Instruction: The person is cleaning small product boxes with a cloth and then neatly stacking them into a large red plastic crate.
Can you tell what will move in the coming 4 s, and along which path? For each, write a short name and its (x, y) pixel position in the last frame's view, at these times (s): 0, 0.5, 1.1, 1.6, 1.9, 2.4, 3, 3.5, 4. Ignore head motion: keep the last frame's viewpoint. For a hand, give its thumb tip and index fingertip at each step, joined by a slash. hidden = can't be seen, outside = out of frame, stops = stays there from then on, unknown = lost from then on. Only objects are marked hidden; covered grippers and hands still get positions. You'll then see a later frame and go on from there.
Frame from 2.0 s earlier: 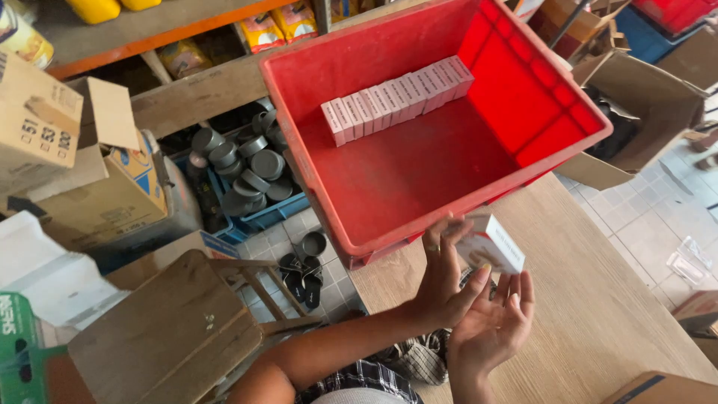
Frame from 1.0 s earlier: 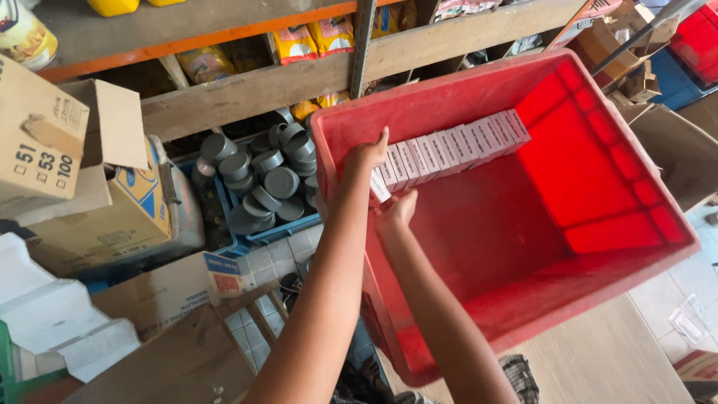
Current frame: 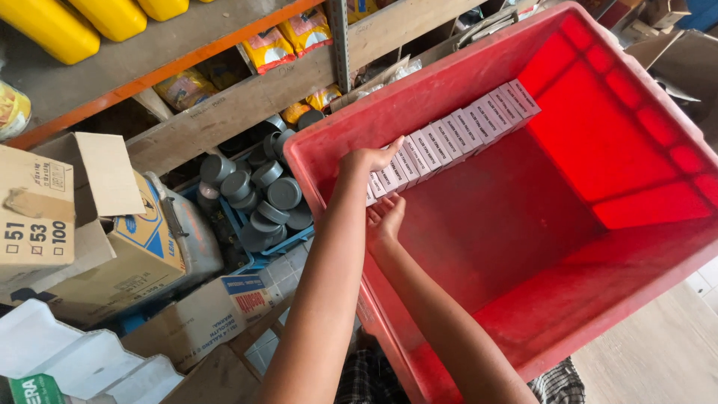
left hand: (405, 136)/(367, 158) (400, 133)/(374, 153) (410, 142)/(376, 144) (412, 139)/(380, 143) (403, 138)/(373, 138) (572, 203)/(566, 190) outside outside outside
right hand: (394, 192)/(381, 198) (339, 227)/(333, 222) (357, 216)/(353, 209) (378, 244)/(351, 230) (397, 265)/(383, 246) outside outside outside outside

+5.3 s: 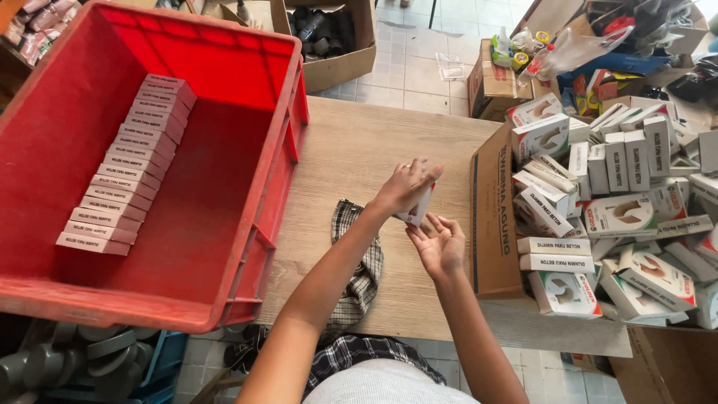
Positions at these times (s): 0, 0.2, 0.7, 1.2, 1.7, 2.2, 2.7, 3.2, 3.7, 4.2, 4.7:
small white product box: (416, 204) (399, 210) (393, 219) (393, 219) (395, 220) (390, 228) (388, 221) stops
checkered cloth: (356, 269) (356, 269) (351, 280) (356, 305) (373, 268) (377, 236) (361, 277) (365, 269) (367, 263) (365, 262) (361, 269)
left hand: (445, 168)/(425, 162) (418, 173)/(405, 176) (362, 168)/(367, 167) (368, 234)/(365, 189) (384, 235)/(386, 200) (383, 221)/(379, 198) (376, 236)/(376, 204) (377, 242)/(376, 207) (373, 238)/(376, 208) stops
right hand: (441, 221)/(429, 213) (418, 220)/(411, 224) (353, 231)/(353, 225) (374, 265)/(368, 258) (392, 254)/(386, 234) (376, 238)/(381, 219) (377, 249)/(374, 236) (385, 242)/(378, 229) (383, 231)/(382, 219) (377, 239)/(378, 212) (373, 254)/(376, 231)

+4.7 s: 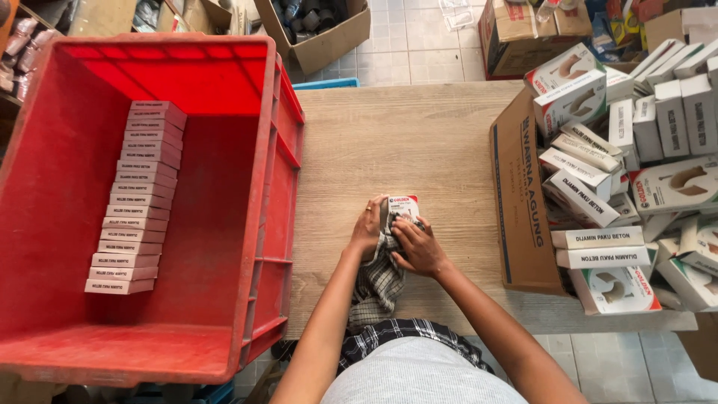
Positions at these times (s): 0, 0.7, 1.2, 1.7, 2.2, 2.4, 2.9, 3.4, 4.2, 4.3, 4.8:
small white product box: (403, 212) (402, 210) (402, 216) (398, 215) (398, 211) (398, 212) (397, 215) (387, 205) (389, 214) stops
checkered cloth: (378, 275) (377, 277) (369, 287) (373, 278) (375, 266) (373, 262) (377, 273) (379, 279) (369, 277) (369, 280) (479, 345)
left hand: (387, 232)/(387, 196) (374, 232)/(386, 194) (378, 230)/(390, 195) (375, 233)/(389, 197) (380, 235)/(389, 197) (378, 234)/(388, 199) (382, 241)/(385, 194) (386, 235)/(370, 189) (381, 243)/(371, 196) (380, 245)/(371, 197) (387, 246)/(370, 197)
right hand: (391, 254)/(390, 228) (385, 243)/(386, 218) (383, 257)/(384, 235) (399, 239)/(397, 219) (396, 229)/(399, 205) (386, 224)/(391, 198) (426, 234)/(422, 237) (421, 207)/(420, 217) (390, 236)/(383, 224) (409, 244)/(398, 242) (591, 386)/(594, 384)

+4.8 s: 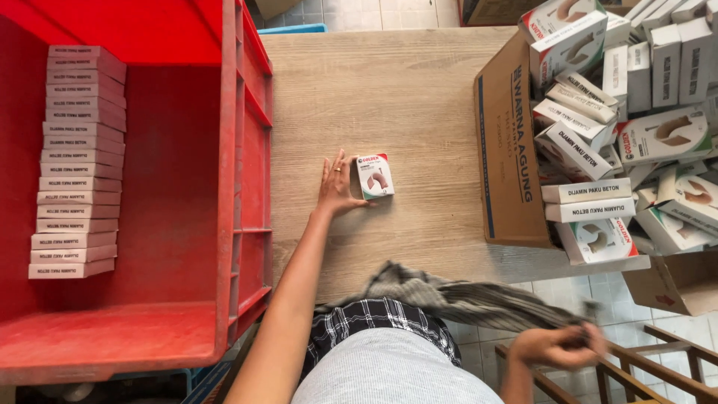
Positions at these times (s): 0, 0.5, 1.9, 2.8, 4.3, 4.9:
checkered cloth: (477, 301) (428, 247) (430, 211) stops
left hand: (375, 207)/(356, 156) (363, 212)/(354, 161) (359, 215)/(351, 165) (358, 216)/(350, 166) (364, 216)/(349, 167) (366, 215)/(351, 166)
right hand: (586, 331)/(586, 328) (407, 184)/(395, 181) (363, 200)/(366, 172) (370, 224)/(364, 196) (362, 196)/(358, 172) (373, 211)/(368, 194)

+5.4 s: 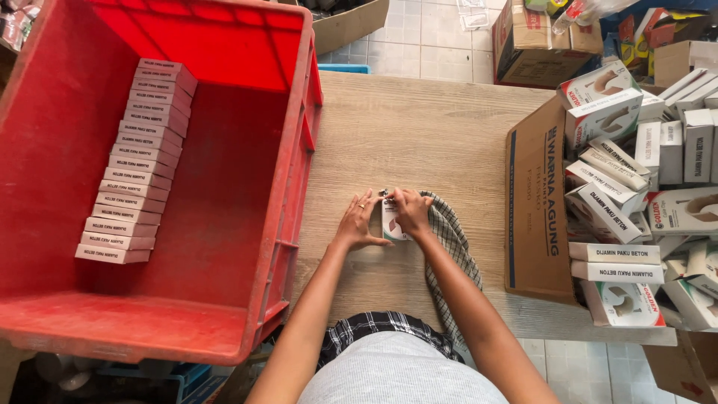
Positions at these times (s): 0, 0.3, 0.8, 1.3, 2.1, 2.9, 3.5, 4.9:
left hand: (389, 249)/(384, 199) (389, 248)/(384, 200) (390, 248)/(384, 201) (388, 247)/(383, 200) (388, 247)/(383, 201) (401, 246)/(402, 200) (398, 248)/(403, 201) (393, 229)/(385, 197)
right hand: (394, 189)/(388, 197) (407, 177)/(394, 194) (415, 208)/(407, 211) (391, 244)/(388, 232) (390, 248)/(385, 229) (415, 233)/(420, 214) (411, 232)/(425, 209) (433, 226)/(439, 208)

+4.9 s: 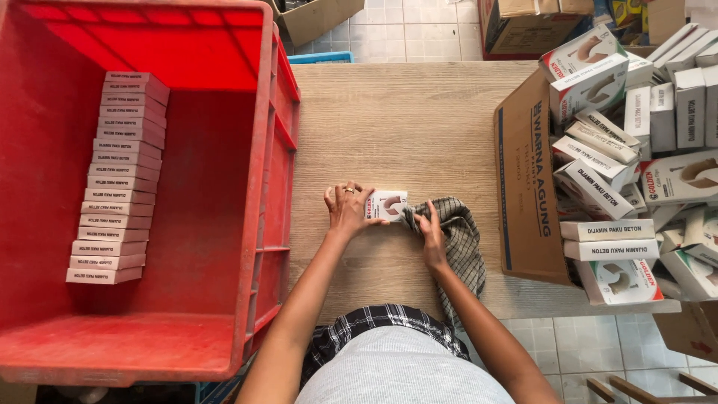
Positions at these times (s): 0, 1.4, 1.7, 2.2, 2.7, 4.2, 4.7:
checkered cloth: (458, 241) (455, 235) (449, 252) (449, 247) (457, 240) (459, 265) (458, 265)
left hand: (384, 224)/(373, 192) (378, 227)/(378, 182) (379, 224)/(376, 181) (379, 228)/(363, 190) (384, 220)/(372, 178) (401, 227)/(413, 202) (386, 225)/(372, 191)
right hand: (422, 218)/(428, 198) (415, 197)/(416, 179) (404, 237)/(414, 211) (403, 221)/(414, 197) (413, 205)/(422, 182) (401, 271)/(407, 239) (401, 269)/(406, 240)

